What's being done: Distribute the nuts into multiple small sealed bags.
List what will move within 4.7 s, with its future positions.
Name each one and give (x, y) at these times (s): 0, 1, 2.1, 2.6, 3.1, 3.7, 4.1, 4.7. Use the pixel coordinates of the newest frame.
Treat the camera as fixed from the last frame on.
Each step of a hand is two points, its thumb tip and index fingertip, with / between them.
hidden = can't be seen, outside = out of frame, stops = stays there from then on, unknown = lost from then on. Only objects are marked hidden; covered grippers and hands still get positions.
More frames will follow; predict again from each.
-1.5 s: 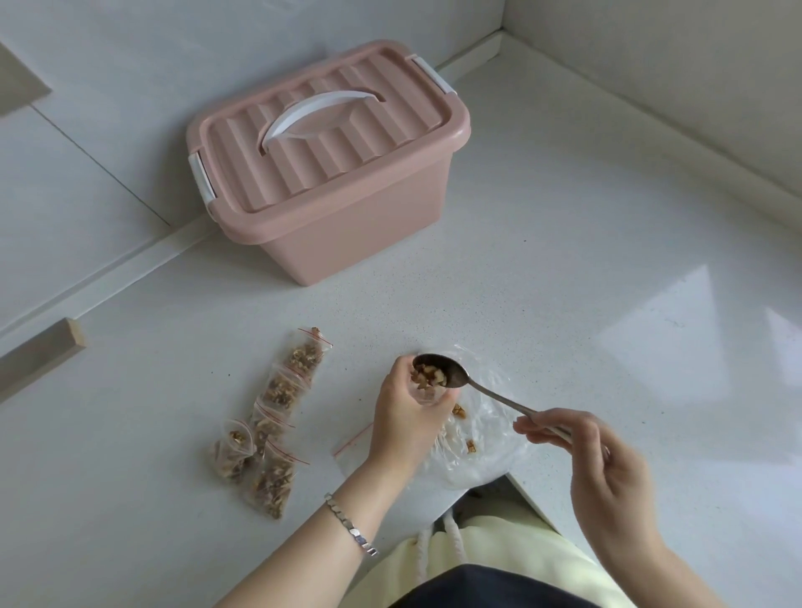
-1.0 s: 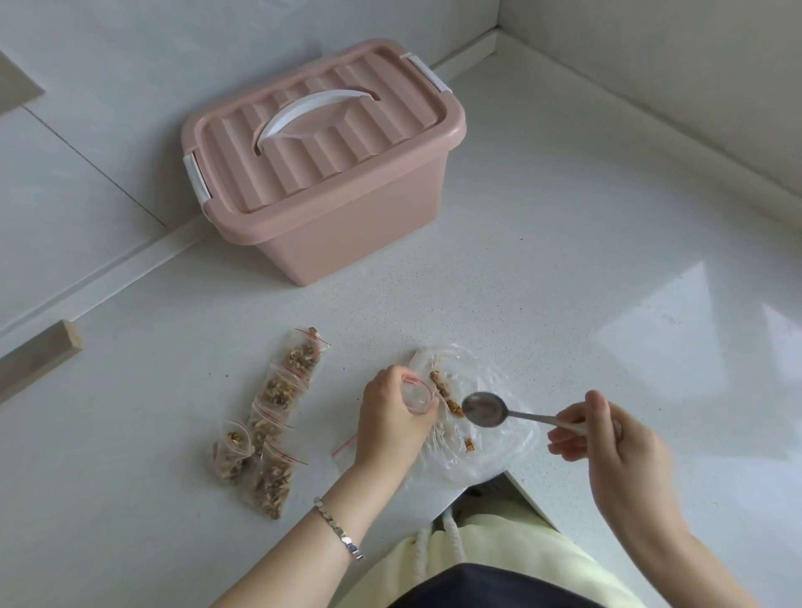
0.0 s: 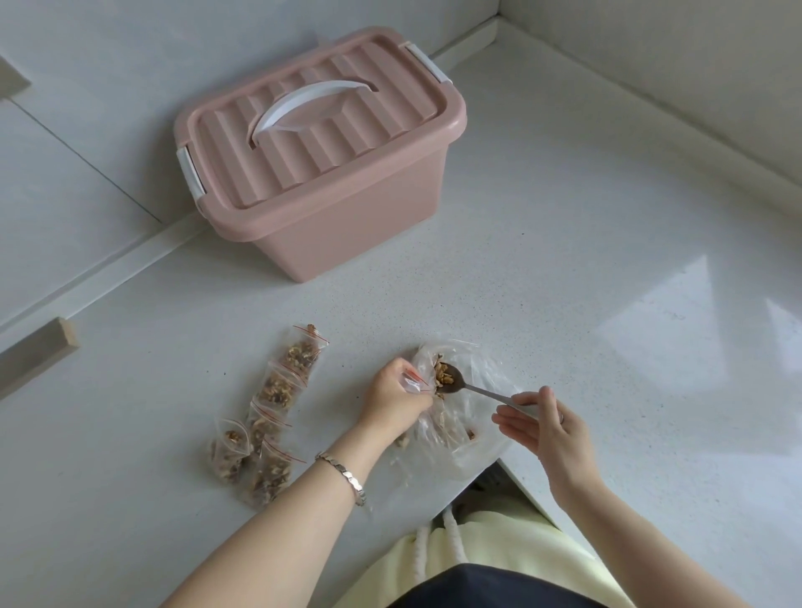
metal spoon: (484, 392) (475, 400) (491, 402) (505, 418) (482, 420) (477, 424) (460, 419) (464, 421)
small zip bag with red seal: (411, 401) (419, 398) (405, 396) (401, 413) (404, 417) (383, 421) (388, 426) (387, 428)
left hand: (427, 392)/(423, 380) (448, 393)/(428, 371) (412, 395)/(404, 383) (411, 407)/(401, 401) (426, 410)/(405, 412) (392, 414)/(382, 413) (391, 408)/(385, 403) (387, 412)/(383, 405)
right hand: (541, 385)/(508, 402) (545, 412)/(505, 420) (562, 395)/(526, 413) (571, 395)/(538, 423) (546, 400)/(513, 428) (543, 408)/(510, 432) (497, 405)/(478, 430) (505, 407)/(483, 430)

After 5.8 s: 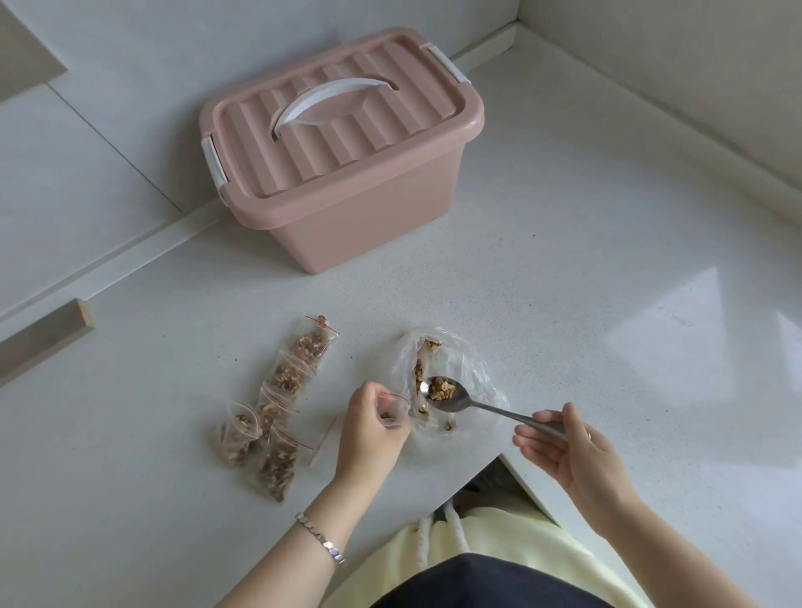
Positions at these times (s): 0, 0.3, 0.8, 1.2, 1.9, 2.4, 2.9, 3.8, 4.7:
metal spoon: (490, 409) (461, 403) (484, 414) (473, 422) (491, 415) (472, 389) (469, 400) (445, 409) (489, 395)
small zip bag with red seal: (392, 415) (402, 417) (403, 409) (401, 415) (381, 413) (387, 405) (391, 406) (394, 406) (346, 395)
left hand: (406, 414)/(397, 401) (424, 417)/(407, 402) (430, 399)/(406, 395) (408, 409)/(402, 404) (388, 410)/(380, 396) (396, 395)/(389, 386) (400, 399)/(395, 387) (429, 400)/(408, 387) (339, 356)/(303, 343)
right hand: (566, 400)/(530, 418) (523, 400)/(495, 423) (524, 405)/(506, 429) (522, 403)/(497, 428) (563, 406)/(528, 426) (516, 372)/(492, 391) (529, 389)/(499, 406) (492, 420)/(466, 432) (546, 400)/(511, 415)

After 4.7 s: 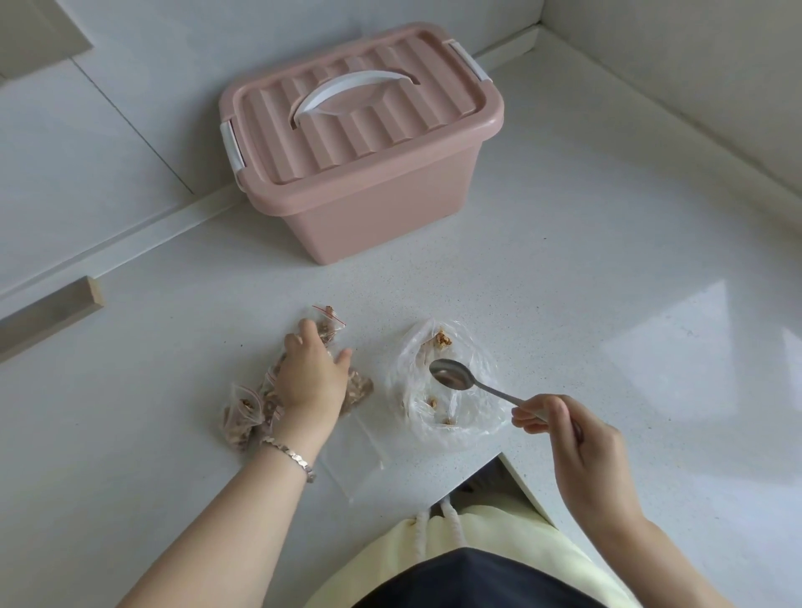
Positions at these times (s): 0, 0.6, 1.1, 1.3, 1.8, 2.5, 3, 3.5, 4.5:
metal spoon: (496, 392) (568, 425) (563, 454) (571, 435) (578, 371) (521, 400) (544, 388) (587, 365) (465, 398)
large clear plastic bag of nuts: (449, 382) (448, 378) (443, 379) (445, 378) (442, 362) (425, 386) (426, 381) (456, 400) (447, 404)
left hand: (346, 346)/(311, 331) (425, 384)/(424, 350) (413, 395)/(399, 347) (416, 393)/(396, 348) (409, 386)/(397, 358) (395, 414)/(399, 367) (395, 401)/(373, 339) (402, 393)/(404, 342) (399, 398)/(397, 349)
right hand: (554, 399)/(517, 414) (481, 382)/(508, 376) (501, 402)/(517, 398) (510, 379)/(526, 373) (480, 308)/(468, 293) (448, 369)/(457, 366) (482, 347)/(477, 359) (576, 267)/(569, 345) (510, 379)/(484, 401)

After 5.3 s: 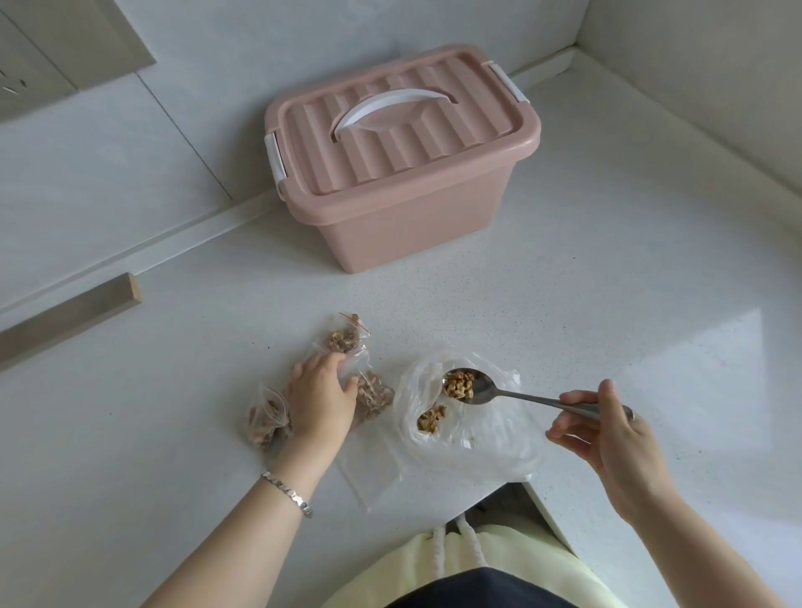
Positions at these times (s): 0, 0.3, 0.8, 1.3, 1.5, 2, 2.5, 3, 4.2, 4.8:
metal spoon: (524, 397) (518, 384) (454, 379) (418, 382) (411, 384) (457, 373) (491, 384) (561, 427) (526, 447) (545, 436)
small zip bag with red seal: (367, 391) (366, 389) (379, 398) (381, 395) (382, 395) (375, 382) (358, 374) stops
small zip bag with red seal: (368, 461) (368, 461) (368, 461) (368, 461) (368, 461) (368, 461) (368, 461) (385, 471) (464, 445) (480, 450)
left hand: (349, 374)/(339, 356) (358, 376)/(355, 376) (387, 418)/(390, 408) (390, 412)/(391, 411) (390, 414)/(392, 408) (373, 390)/(377, 387) (335, 391)/(340, 378) (366, 424)/(363, 428) (456, 421)/(471, 429) (475, 428)/(481, 451)
right hand: (601, 379)/(553, 400) (598, 364)/(550, 386) (514, 345)/(475, 377) (450, 359)/(426, 384) (429, 359)/(422, 391) (497, 355)/(467, 371) (540, 376)/(511, 400) (583, 379)/(561, 436) (451, 447)/(451, 440) (471, 436)/(478, 457)

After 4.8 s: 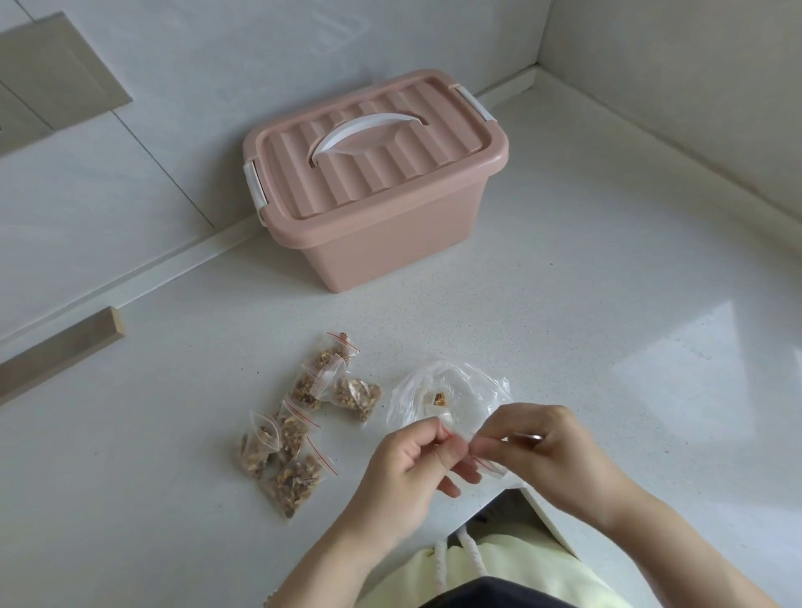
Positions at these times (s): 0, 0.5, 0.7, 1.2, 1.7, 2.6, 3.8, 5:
metal spoon: (533, 439) (528, 443) (549, 442) (513, 414) (552, 403) (485, 439) (486, 421) (487, 412)
small zip bag with red seal: (469, 456) (460, 454) (453, 438) (450, 424) (396, 431) (405, 438) (425, 440) (413, 396)
left hand: (466, 437)/(473, 459) (444, 446)/(436, 474) (440, 439)/(424, 443) (484, 432)/(453, 376) (423, 424)/(392, 412) (421, 439)/(408, 429) (457, 439)/(417, 410) (426, 398)/(417, 391)
right hand: (462, 445)/(470, 464) (471, 443)/(479, 458) (472, 426)/(475, 439) (459, 416)/(457, 423) (592, 347)/(555, 402) (519, 433)/(497, 444) (537, 388)/(499, 416) (527, 398)/(501, 412)

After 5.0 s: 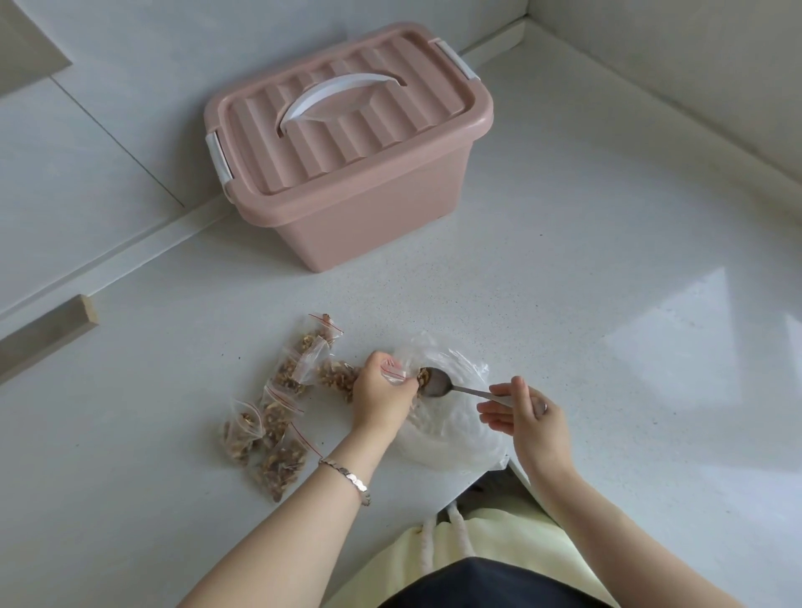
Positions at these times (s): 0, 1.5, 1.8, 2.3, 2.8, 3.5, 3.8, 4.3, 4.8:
metal spoon: (474, 392) (495, 401) (432, 414) (476, 398) (501, 420) (481, 419) (471, 428) (474, 425) (470, 417)
small zip bag with red seal: (397, 379) (385, 414) (381, 419) (335, 420) (331, 426) stops
left hand: (412, 379)/(402, 373) (413, 415)/(384, 392) (414, 419)/(381, 398) (335, 429)/(308, 385) (415, 412)/(386, 370) (390, 419)/(401, 390) (394, 420)/(388, 372) (408, 399)/(387, 362) (383, 421)/(388, 370)
right hand: (514, 377)/(488, 392) (554, 378)/(517, 403) (469, 404)/(443, 423) (518, 384)/(490, 408) (535, 400)/(511, 423) (516, 403)/(492, 424) (493, 409)/(477, 431) (501, 406)/(482, 431) (500, 398)/(479, 419)

